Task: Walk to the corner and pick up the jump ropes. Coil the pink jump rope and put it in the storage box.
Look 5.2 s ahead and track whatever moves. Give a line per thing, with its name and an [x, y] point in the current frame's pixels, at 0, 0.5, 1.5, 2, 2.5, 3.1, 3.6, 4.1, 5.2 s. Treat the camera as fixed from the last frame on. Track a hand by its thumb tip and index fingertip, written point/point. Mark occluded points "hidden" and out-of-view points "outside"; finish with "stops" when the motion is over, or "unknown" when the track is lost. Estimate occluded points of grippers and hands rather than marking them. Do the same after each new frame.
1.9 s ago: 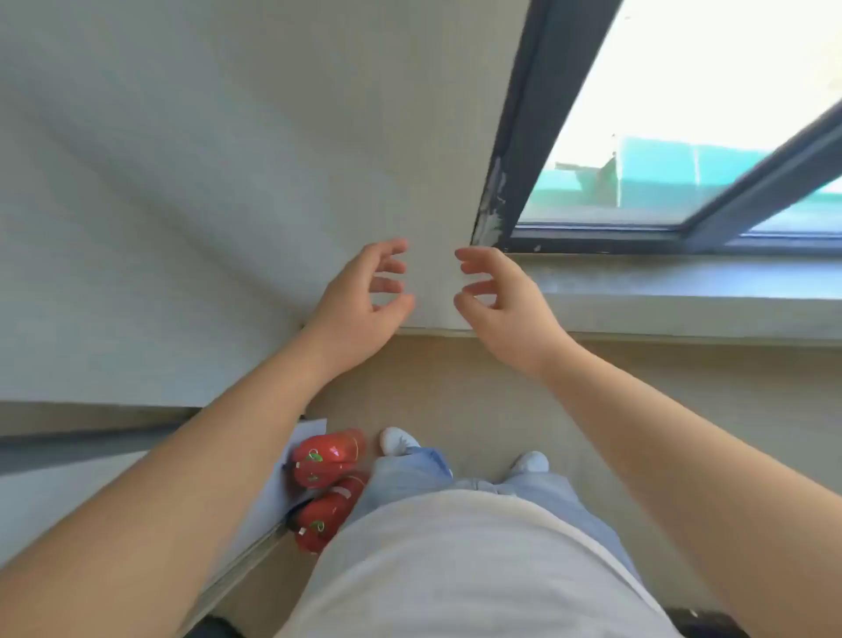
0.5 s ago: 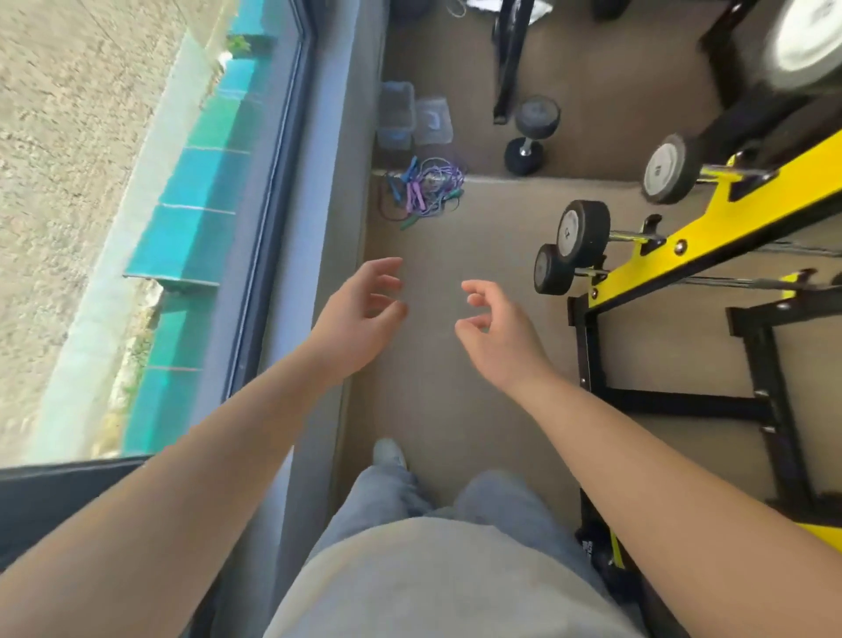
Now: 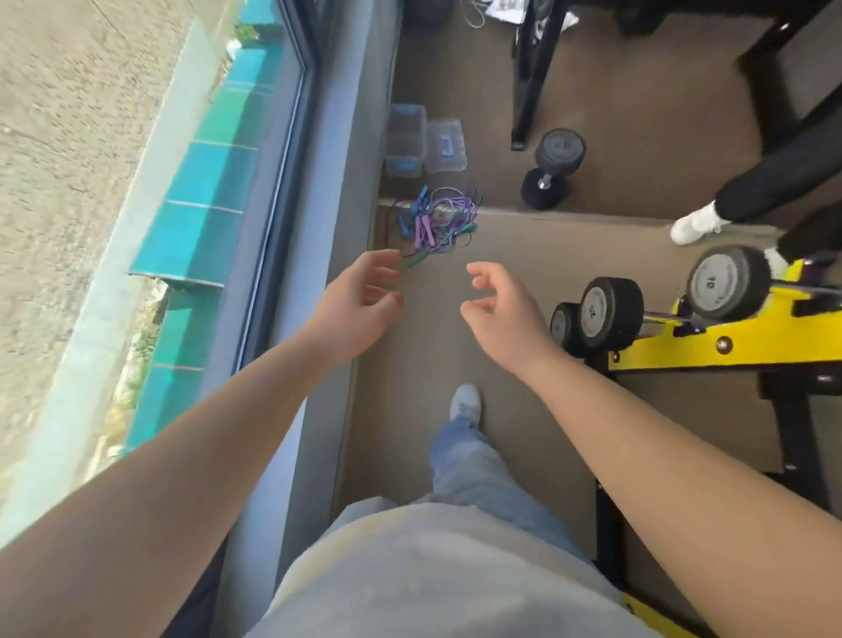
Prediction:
pink-handled jump rope with purple cord: [424, 230] [424, 230] [424, 230] [424, 230] [424, 230] [424, 230] [424, 230] [421, 223] [419, 171]
left hand: [395, 293]/[401, 257] [452, 95]/[457, 67] outside outside outside outside [450, 135]/[439, 142] [432, 210]/[415, 214] [435, 164]/[427, 169]
right hand: [470, 303]/[468, 269] [510, 131]/[509, 109] outside outside outside outside [446, 125]/[433, 130] [434, 190]/[416, 193] [423, 154]/[425, 163]

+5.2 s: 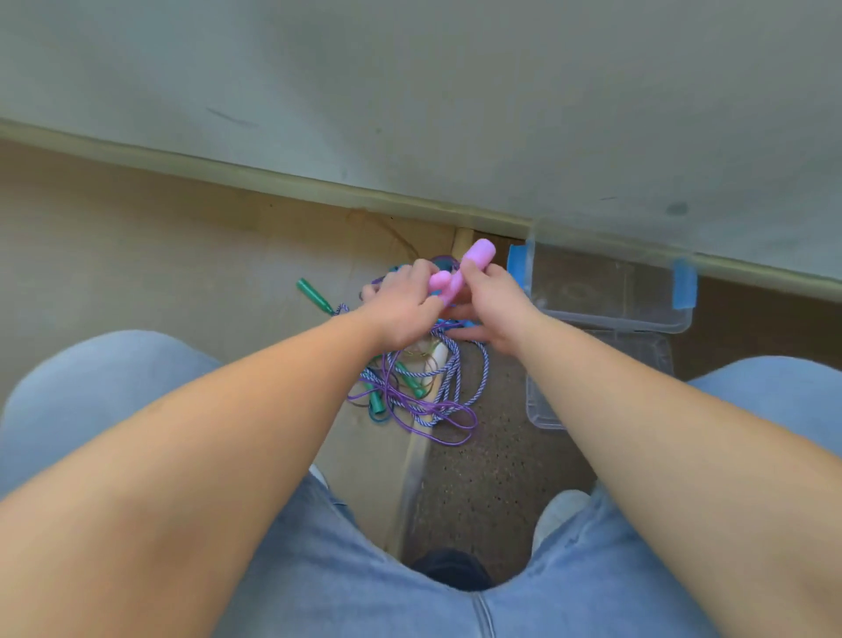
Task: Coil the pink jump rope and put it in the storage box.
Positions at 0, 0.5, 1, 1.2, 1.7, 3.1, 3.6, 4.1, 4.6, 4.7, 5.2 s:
pink-handled jump rope with purple cord: [458, 274] [494, 337] [496, 328] [507, 320] [563, 316] [480, 392] [574, 249] [483, 402] [554, 274] [563, 285] [489, 380]
left hand: [433, 293]/[432, 276] [479, 365]/[510, 356] [437, 349]/[418, 261] [472, 334]/[492, 300] [591, 391]/[570, 383] [552, 312]/[463, 312] [542, 325]/[535, 369] [565, 333]/[485, 344] [528, 351]/[497, 357] [531, 360]/[501, 360] [566, 293]/[511, 334]
right hand: [467, 261]/[454, 275] [488, 334]/[479, 347] [503, 354]/[487, 351] [531, 363]/[499, 363] [582, 353]/[598, 352] [527, 423]/[557, 420] [584, 291]/[597, 303] [525, 429]/[548, 427] [568, 315]/[584, 326] [580, 321]/[594, 316] [522, 414]/[561, 413]

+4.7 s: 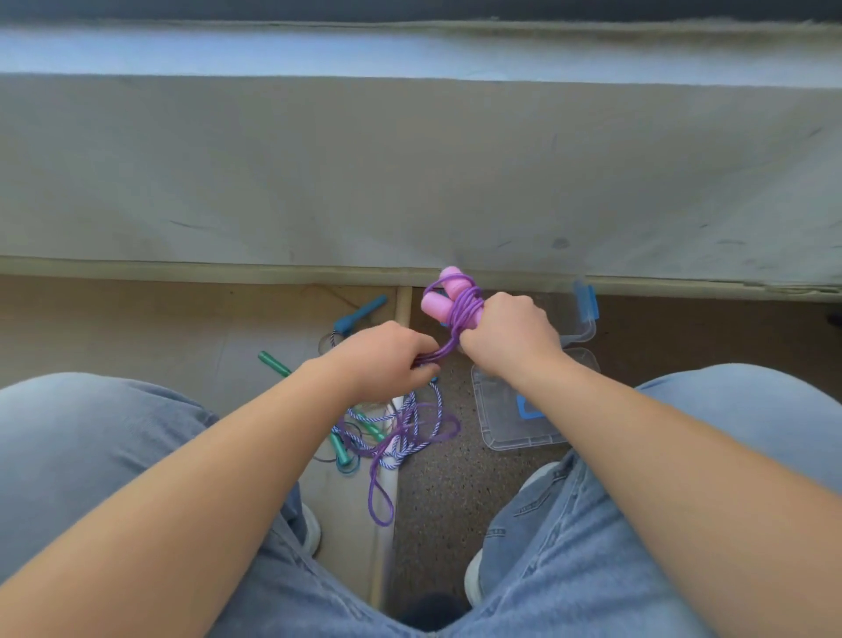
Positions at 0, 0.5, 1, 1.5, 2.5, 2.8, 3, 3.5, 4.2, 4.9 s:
pink-handled jump rope with purple cord: [460, 305] [408, 387] [428, 293] [456, 302] [399, 413] [420, 302] [448, 277] [462, 273] [452, 297] [457, 307]
left hand: [437, 363]/[413, 367] [437, 300]/[405, 338] [402, 300]/[393, 320] [415, 369]/[431, 373] [401, 286]/[366, 326] [391, 293]/[387, 326] [429, 304]/[429, 337] [429, 317]/[428, 324] [400, 365]/[400, 369] [438, 332]/[442, 346]
right hand: [468, 326]/[483, 322] [428, 401]/[451, 390] [419, 342]/[437, 350] [453, 317]/[475, 323] [401, 441]/[429, 424] [408, 354]/[430, 362] [424, 320]/[433, 324] [440, 309]/[449, 310] [444, 328]/[458, 278] [456, 338]/[477, 296]

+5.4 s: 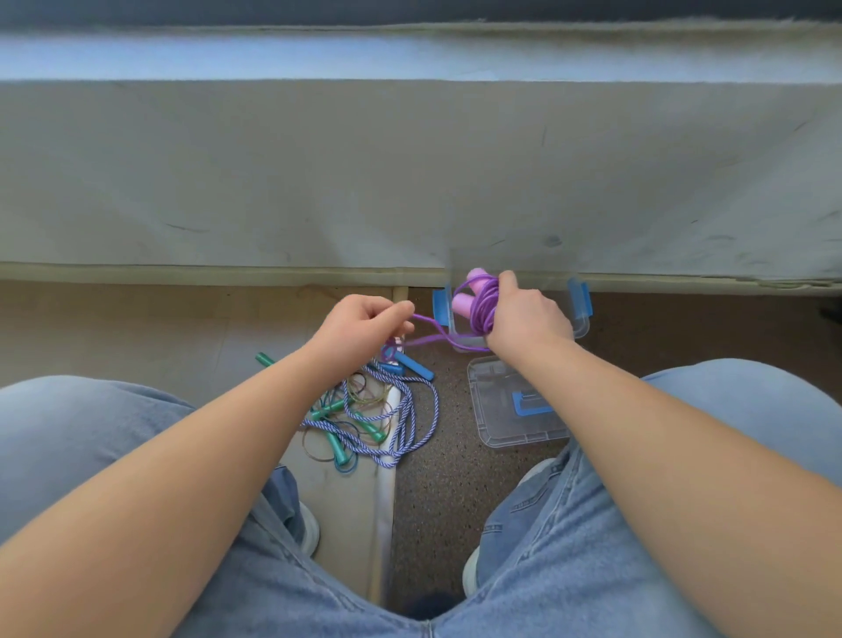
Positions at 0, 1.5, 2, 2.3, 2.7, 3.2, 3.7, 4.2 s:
pink-handled jump rope with purple cord: [483, 303] [431, 291] [411, 390] [393, 387] [404, 319] [437, 312] [401, 345] [404, 340]
left hand: [408, 302]/[408, 334] [428, 339]/[432, 353] [438, 335]/[398, 338] [409, 317]/[368, 343] [368, 349]/[370, 356] [426, 336]/[413, 334] [407, 282]/[376, 292] [385, 268]/[390, 326]
right hand: [500, 324]/[506, 287] [424, 333]/[426, 282] [432, 390]/[420, 376] [411, 403]/[395, 376] [400, 355]/[404, 284] [468, 337]/[457, 278] [390, 393]/[390, 305] [375, 364]/[391, 302]

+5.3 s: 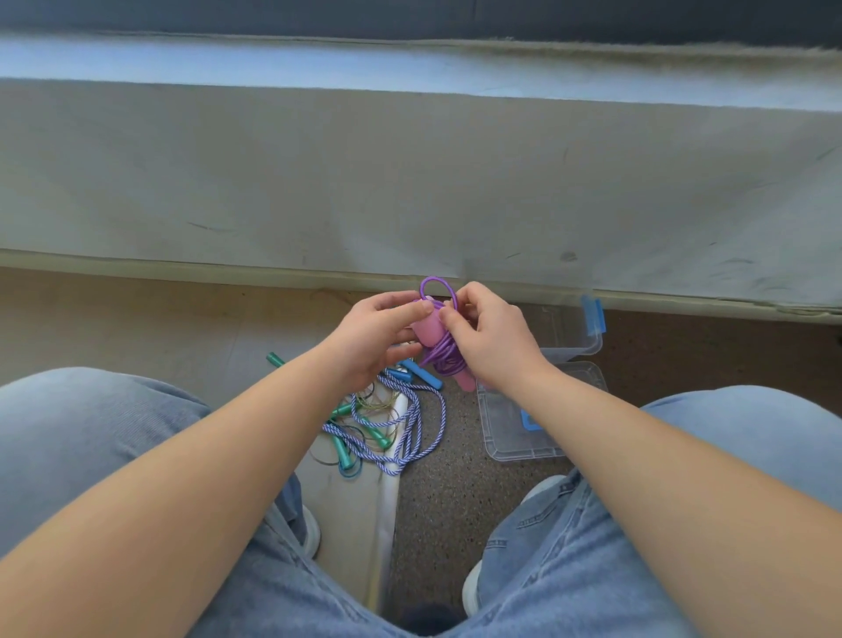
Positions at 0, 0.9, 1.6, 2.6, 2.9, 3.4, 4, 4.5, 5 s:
pink-handled jump rope with purple cord: [441, 339] [424, 334] [431, 322] [429, 340] [437, 332] [441, 349] [452, 357] [463, 364] [457, 356]
left hand: [432, 307]/[429, 300] [424, 319]/[424, 292] [429, 300]/[418, 289] [417, 317]/[421, 305] [411, 319]/[420, 307] [416, 332]/[439, 317] [454, 358]/[424, 350] [457, 365]/[443, 367] [440, 336]/[438, 303]
right hand: [445, 308]/[452, 316] [437, 323]/[431, 321] [447, 303]/[445, 297] [449, 319]/[447, 295] [422, 360]/[420, 300] [439, 369]/[439, 325] [455, 366]/[465, 346] [467, 381]/[469, 357] [445, 346]/[457, 314]

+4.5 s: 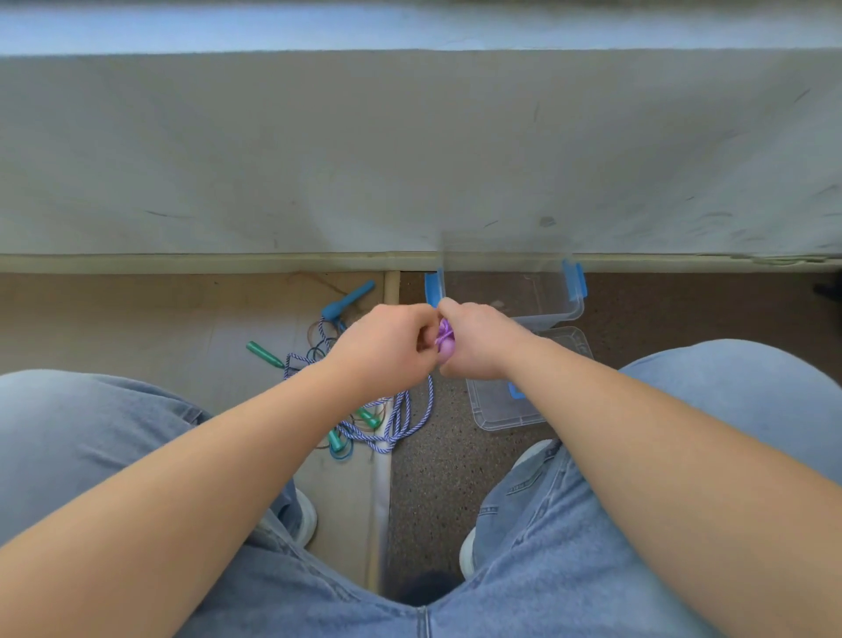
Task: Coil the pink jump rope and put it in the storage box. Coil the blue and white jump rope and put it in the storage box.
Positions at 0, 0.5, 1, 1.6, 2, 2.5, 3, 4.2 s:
pink-handled jump rope with purple cord: [445, 339] [439, 331] [471, 293] stops
blue-handled jump rope with blue and white cord: [395, 413] [395, 413] [395, 413] [395, 413] [383, 382] [378, 366] [389, 342] [409, 328]
left hand: [434, 342]/[419, 346] [417, 313]/[413, 279] [439, 304]/[437, 288] [386, 344]/[390, 338] [361, 322]/[367, 313] [341, 318]/[341, 296] [373, 330]/[375, 301] [391, 348]/[411, 321]
right hand: [447, 357]/[447, 333] [422, 323]/[434, 289] [478, 287]/[481, 290] [415, 347]/[412, 350] [399, 346]/[402, 335] [394, 335]/[397, 328] [404, 329]/[395, 291] [453, 347]/[446, 337]

